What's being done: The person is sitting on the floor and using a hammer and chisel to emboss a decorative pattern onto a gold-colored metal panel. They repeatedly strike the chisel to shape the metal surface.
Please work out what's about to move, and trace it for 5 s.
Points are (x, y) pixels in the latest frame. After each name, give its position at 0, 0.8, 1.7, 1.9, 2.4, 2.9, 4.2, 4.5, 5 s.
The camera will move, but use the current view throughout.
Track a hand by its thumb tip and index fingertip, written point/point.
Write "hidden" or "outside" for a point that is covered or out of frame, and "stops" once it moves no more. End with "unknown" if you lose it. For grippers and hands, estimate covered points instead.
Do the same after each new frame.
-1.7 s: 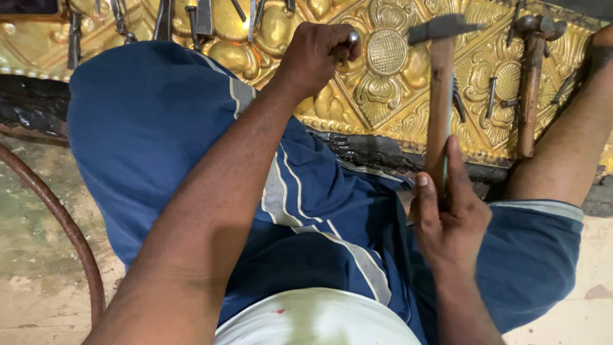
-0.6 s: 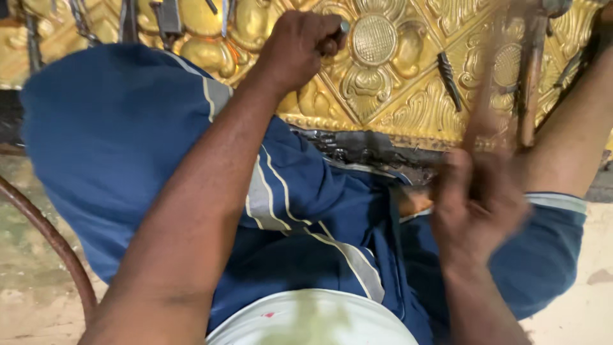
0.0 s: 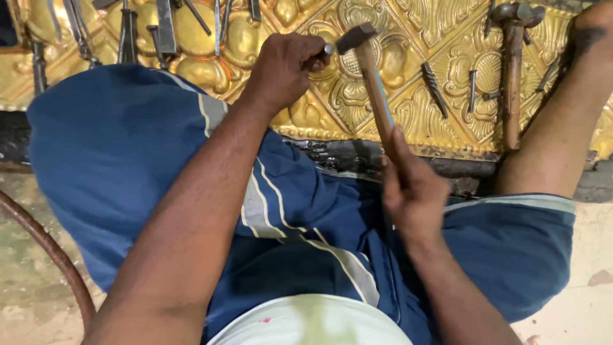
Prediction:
small wooden-handled hammer with blue stripe: (377, 96) (434, 87) (389, 101) (469, 111) (518, 117) (529, 123) (403, 103) (419, 90) (398, 69)
slim steel punch: (327, 51) (323, 44) (318, 54) outside outside stops
dark twisted drill-bit chisel: (435, 90) (435, 90) (435, 90) (435, 90) (435, 90) (435, 99) (285, 21) (285, 18) (292, 21)
left hand: (310, 62)/(323, 56) (314, 54)/(325, 49) (321, 55)/(325, 46) (285, 10)/outside (395, 73)/(411, 60) (425, 96)/(431, 87) (300, 38)/(294, 25) (298, 35)/(296, 27) (296, 39)/(297, 29)
right hand: (389, 166)/(411, 135) (426, 168)/(455, 132) (402, 173)/(421, 142) (440, 174)/(469, 145) (484, 175)/(503, 150) (486, 181)/(505, 156) (401, 179)/(422, 138) (409, 172)/(436, 128) (414, 164)/(442, 124)

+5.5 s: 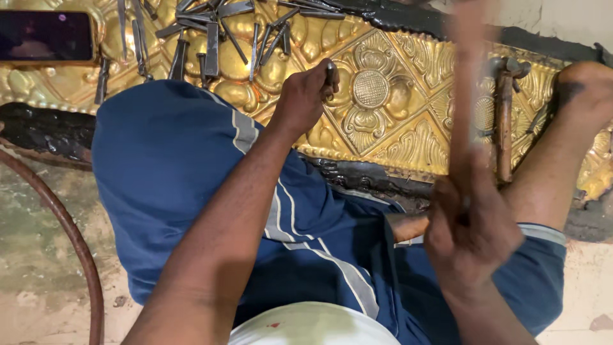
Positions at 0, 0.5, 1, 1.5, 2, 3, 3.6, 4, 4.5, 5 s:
small wooden-handled hammer with blue stripe: (466, 91) (380, 109) (475, 109) (416, 127) (406, 123) (400, 125) (420, 163) (416, 143) (502, 71) (426, 103)
dark twisted drill-bit chisel: (329, 74) (332, 80) (341, 80) (340, 93) (337, 92) (331, 95) (293, 37) (333, 57) (338, 60) (340, 63)
left hand: (323, 89)/(331, 70) (331, 82)/(338, 81) (335, 91)/(338, 89) (331, 99)/(335, 95) (329, 100)/(341, 85) (328, 103)/(340, 78) (306, 38)/(299, 31) (344, 72)/(332, 61) (343, 75)/(339, 54) (342, 75)/(342, 52)
right hand: (428, 181)/(443, 146) (415, 191)/(426, 144) (427, 181)/(446, 154) (408, 188)/(426, 162) (410, 189)/(428, 160) (405, 192)/(425, 164) (404, 215)/(417, 192) (410, 196)/(426, 173) (464, 164)/(501, 129) (420, 165)/(439, 129)

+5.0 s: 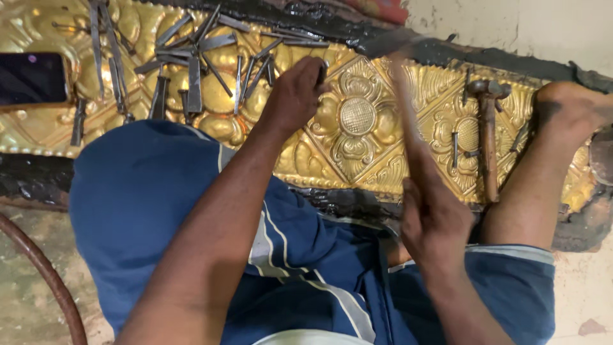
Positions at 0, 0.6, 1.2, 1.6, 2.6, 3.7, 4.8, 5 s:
small wooden-handled hammer with blue stripe: (410, 120) (475, 105) (542, 124) (544, 176) (415, 119) (427, 111) (369, 114) (387, 120)
dark twisted drill-bit chisel: (321, 74) (320, 75) (320, 72) (324, 81) (326, 83) (307, 69) (315, 82) (322, 79)
left hand: (324, 86)/(322, 63) (320, 87)/(325, 62) (322, 85)/(321, 61) (314, 93)/(328, 68) (318, 91)/(329, 79) (317, 81)/(311, 74) (317, 81)/(322, 73) (317, 84)/(325, 69)
right hand: (407, 183)/(425, 147) (452, 191)/(481, 163) (465, 197)/(522, 169) (451, 198)/(496, 174) (389, 187)/(410, 158) (424, 179)/(453, 141) (383, 170)/(390, 128) (397, 172)/(411, 141)

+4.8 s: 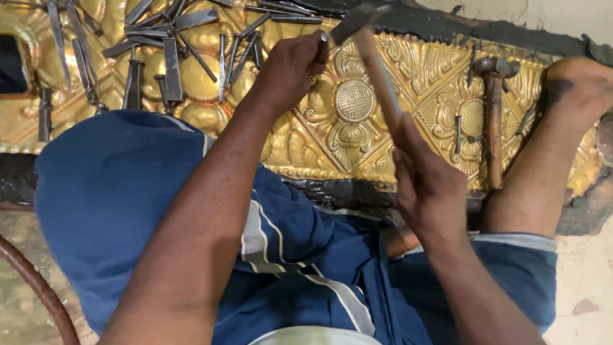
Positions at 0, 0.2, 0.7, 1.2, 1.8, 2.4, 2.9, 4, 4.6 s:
small wooden-handled hammer with blue stripe: (385, 91) (405, 98) (394, 87) (394, 93) (341, 199) (347, 194) (354, 196) (347, 196) (360, 210)
dark twisted drill-bit chisel: (322, 50) (330, 46) (340, 48) (341, 44) (302, 7) (220, 23) (148, 37) (108, 46) (108, 46)
short thick steel punch: (258, 53) (258, 53) (258, 53) (258, 53) (258, 53) (258, 53) (258, 53) hidden (328, 87)
left hand: (324, 50)/(330, 40) (324, 53)/(334, 35) (338, 43)/(335, 54) (335, 36)/(329, 55) (312, 30)/(296, 16) (145, 48)/(131, 30) (158, 44)/(132, 21) (278, 16)/(276, 16) (322, 72)/(317, 53)
right hand: (397, 155)/(409, 108) (413, 157)/(431, 124) (411, 162)/(430, 133) (403, 165)/(420, 138) (351, 245)/(353, 214) (355, 241)/(357, 211) (359, 241)/(357, 216) (353, 234)/(352, 211) (363, 247)/(357, 222)

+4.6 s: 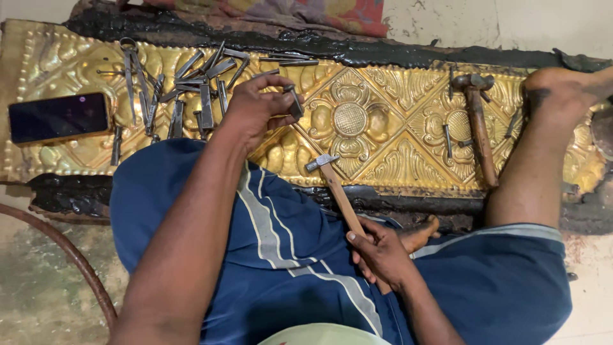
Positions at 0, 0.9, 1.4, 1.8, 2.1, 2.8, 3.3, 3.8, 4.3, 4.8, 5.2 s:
small wooden-handled hammer with blue stripe: (345, 206) (347, 203) (381, 164) (373, 140) (376, 137) (382, 132) (396, 115) (448, 115) (438, 121) (403, 129) (405, 127)
short thick steel punch: (293, 103) (299, 96) (328, 108) (328, 106) (328, 107) (323, 114) (322, 111) (321, 113) (301, 97) (315, 116) (317, 117)
left hand: (291, 96)/(289, 84) (306, 106)/(308, 91) (326, 116)/(331, 100) (323, 112)/(331, 95) (326, 115)/(330, 96) (320, 116)/(325, 99) (319, 120)/(322, 102) (317, 121)/(322, 103) (312, 111)/(315, 89) (315, 123)/(326, 104) (315, 123)/(325, 102)
right hand: (349, 236)/(346, 219) (356, 240)/(356, 218) (388, 211)/(396, 187) (395, 170)/(400, 158) (460, 155)/(453, 161) (407, 168)/(408, 172) (411, 177)/(415, 169) (434, 178)/(440, 176) (421, 176)/(434, 153) (412, 184)/(426, 155) (411, 180)/(416, 157)

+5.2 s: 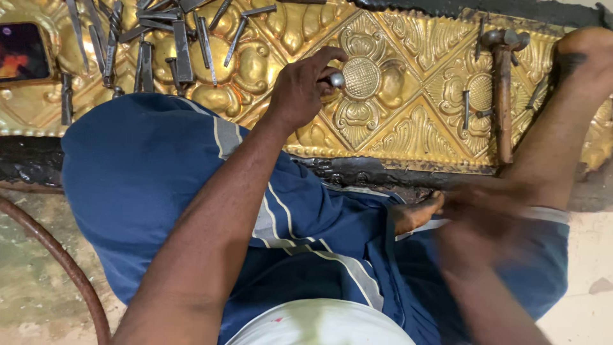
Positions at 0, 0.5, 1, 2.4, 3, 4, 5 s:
small wooden-handled hammer with blue stripe: (450, 105) (456, 104) (462, 103) (392, 107) (495, 106) (389, 121) (414, 132)
short thick steel punch: (334, 80) (333, 78) (325, 77) (319, 81) (323, 81) (335, 84) (349, 77)
left hand: (327, 85)/(343, 58) (327, 84)/(337, 56) (324, 90)/(332, 63) (327, 89)/(325, 59) (325, 93)/(324, 71) (336, 85)/(336, 63) (352, 86)/(361, 65)
right hand: (456, 181)/(466, 150) (430, 185)/(432, 177) (458, 180)/(485, 144) (428, 177)/(431, 143) (467, 176)/(482, 155) (417, 189)/(432, 164) (410, 184)/(421, 159)

